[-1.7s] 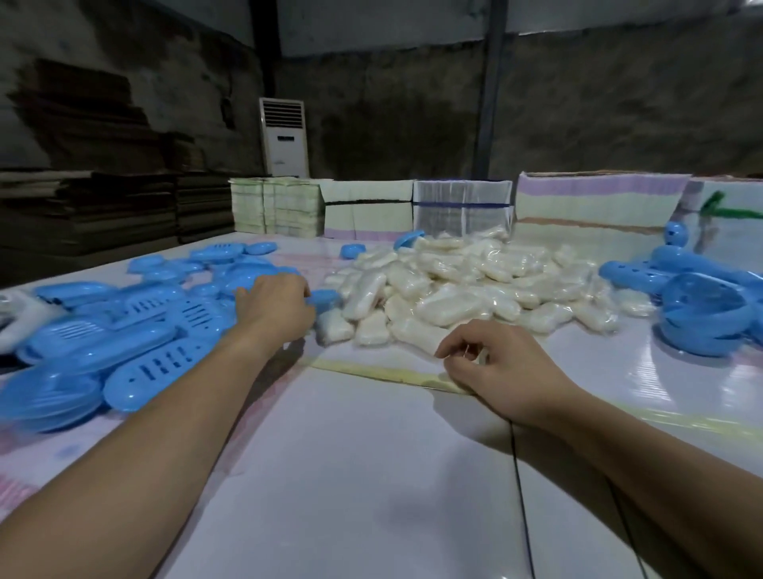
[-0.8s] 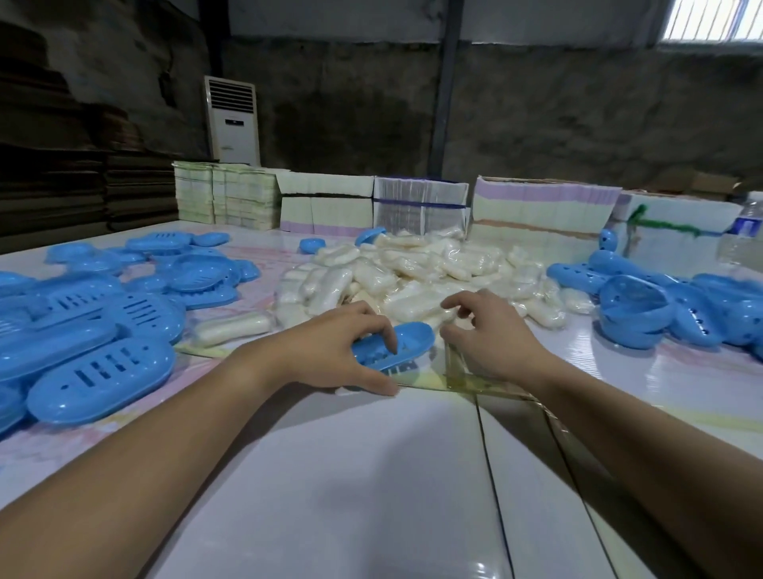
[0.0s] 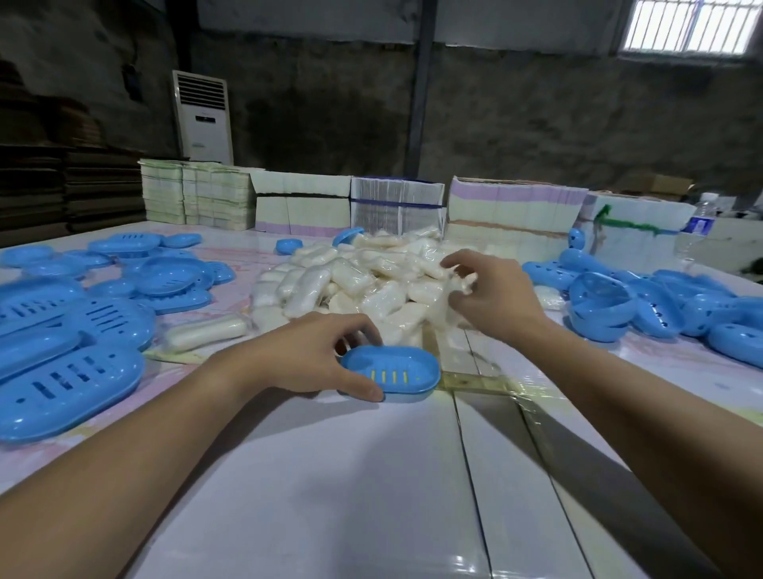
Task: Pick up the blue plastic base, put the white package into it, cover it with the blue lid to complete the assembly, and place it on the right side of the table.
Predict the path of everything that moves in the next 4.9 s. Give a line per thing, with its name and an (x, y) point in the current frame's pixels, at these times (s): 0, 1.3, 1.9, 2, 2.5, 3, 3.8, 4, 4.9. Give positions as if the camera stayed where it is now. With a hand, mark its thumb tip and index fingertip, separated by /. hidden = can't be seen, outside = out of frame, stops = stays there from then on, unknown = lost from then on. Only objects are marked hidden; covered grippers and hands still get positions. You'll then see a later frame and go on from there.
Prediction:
blue slotted plastic base: (390, 371) (412, 373) (433, 374) (436, 374) (429, 375) (435, 378) (437, 382) (436, 383) (437, 375)
white wrapped soap bar: (453, 294) (445, 365) (453, 365) (456, 363) (477, 365) (484, 369) hidden hidden hidden
blue lid with heart holes: (602, 300) (602, 300) (602, 300) (598, 300) (578, 299) (479, 312) (462, 357) (456, 357) (445, 356)
left hand: (383, 395)/(384, 348) (428, 395)/(404, 355) (447, 394)/(428, 348) (449, 393)/(430, 345) (454, 391)/(439, 347) (461, 399)/(433, 295) (454, 392)/(450, 323) (452, 396)/(451, 323) (451, 378)/(434, 344)
right hand: (455, 290)/(440, 260) (467, 364)/(455, 354) (501, 314)/(493, 302) (549, 315)/(541, 296) (585, 332)/(571, 319) (527, 315)/(522, 282) (477, 374)/(462, 329) (474, 380)/(461, 332) (462, 384)/(443, 330)

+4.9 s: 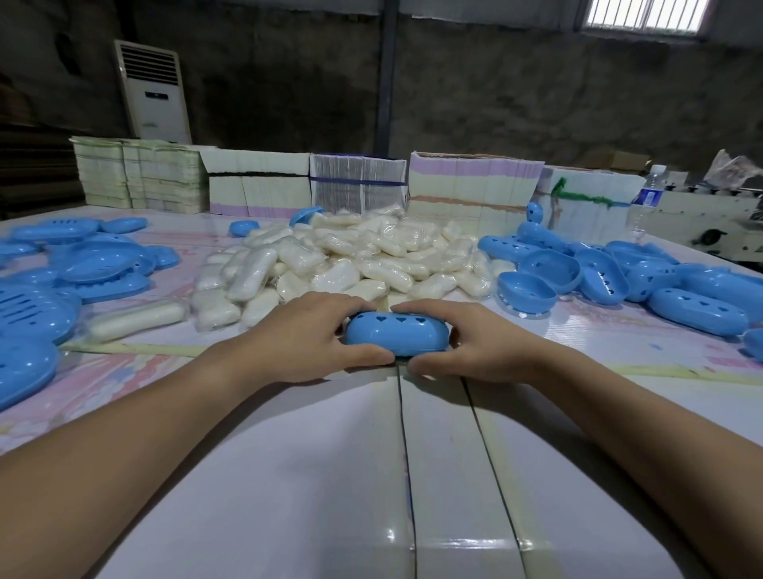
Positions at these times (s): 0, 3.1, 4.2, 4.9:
blue slotted plastic base: (397, 352) outside hidden hidden
blue lid with heart holes: (397, 332) outside hidden hidden

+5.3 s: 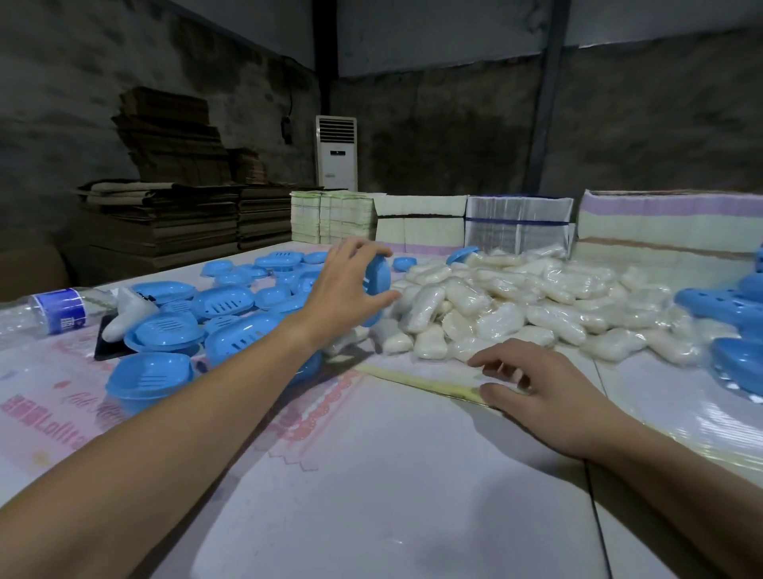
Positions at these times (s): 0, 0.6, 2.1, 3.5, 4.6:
blue slotted plastic base: (374, 288) (524, 394) (521, 403) (566, 403) (577, 416)
white wrapped soap bar: hidden (528, 345) (549, 346) (558, 390) (572, 402)
blue lid with heart holes: (742, 364) (742, 364) (742, 364) hidden (602, 350)
left hand: (396, 292)/(389, 257) (537, 416)/(506, 399) (510, 421)/(503, 380) (571, 417)/(534, 383) (568, 444)/(565, 391)
right hand: (480, 387)/(466, 369) (559, 336)/(553, 325) (547, 357)/(563, 330) (676, 356)/(674, 330) (656, 338)/(636, 313)

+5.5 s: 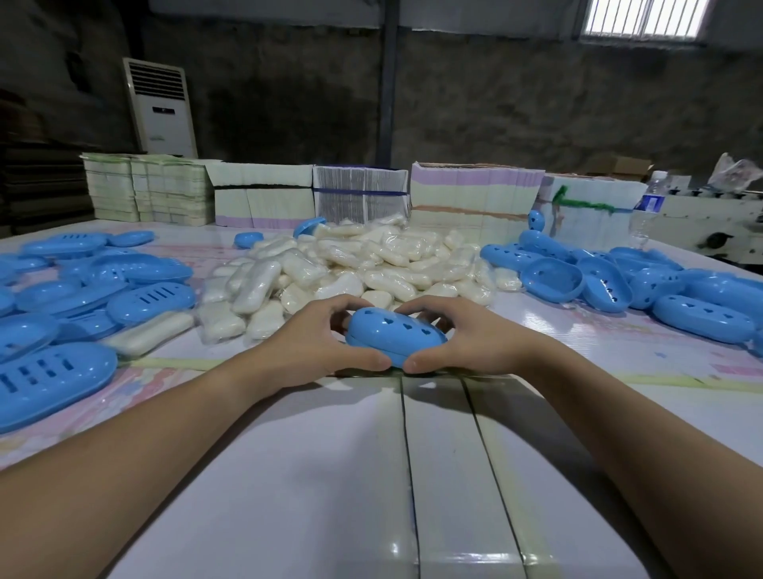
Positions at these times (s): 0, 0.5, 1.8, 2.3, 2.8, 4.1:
blue slotted plastic base: (391, 355) (391, 344) (427, 287) (672, 371) hidden outside
blue lid with heart holes: (396, 334) (392, 327) (433, 280) (670, 357) hidden outside
left hand: (388, 362)/(383, 311) (389, 338)/(383, 318) (374, 326)/(376, 285) (378, 338)/(385, 320) unknown
right hand: (401, 361)/(391, 308) (400, 363)/(381, 310) (439, 265)/(414, 270) (657, 375)/(660, 336) unknown

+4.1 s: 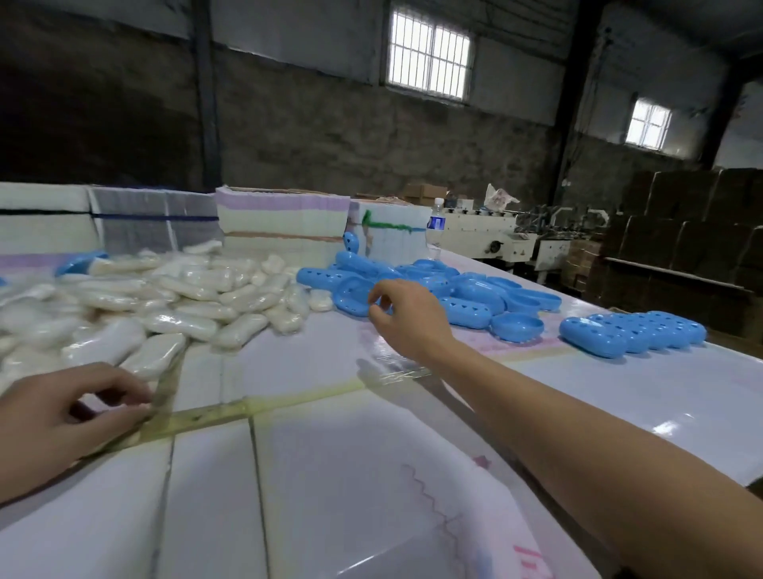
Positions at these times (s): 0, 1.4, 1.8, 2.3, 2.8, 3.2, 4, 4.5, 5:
blue slotted plastic base: hidden outside outside (83, 411) (72, 416) (97, 414) (103, 413) (81, 425) (87, 423)
white wrapped soap bar: hidden hidden hidden hidden hidden hidden (215, 319) (131, 388) (141, 397)

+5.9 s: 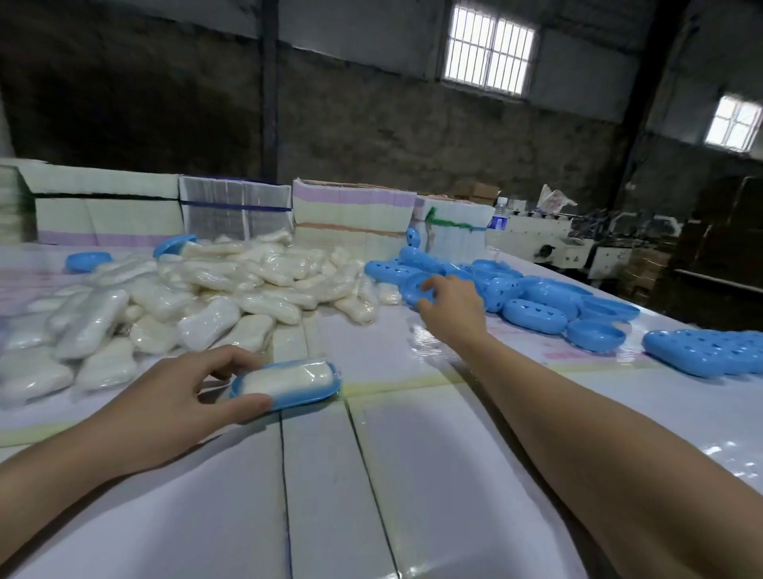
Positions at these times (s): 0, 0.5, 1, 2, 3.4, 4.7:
blue slotted plastic base: (286, 390) (279, 392) (274, 390) (293, 390) (289, 386) (280, 354)
white wrapped soap bar: (285, 380) (278, 381) (272, 381) (307, 380) hidden hidden
blue lid with heart holes: (594, 335) (594, 335) (579, 336) (288, 357) (284, 367) (273, 378)
left hand: (260, 405)/(274, 364) (252, 411)/(247, 371) (249, 416)/(244, 379) (270, 402)/(268, 341) (267, 390)/(263, 347) (269, 403)/(263, 350)
right hand: (423, 297)/(423, 285) (535, 329)/(561, 301) (523, 327)/(522, 304) (329, 325)/(299, 323) (290, 400)/(278, 337) (286, 388)/(276, 334)

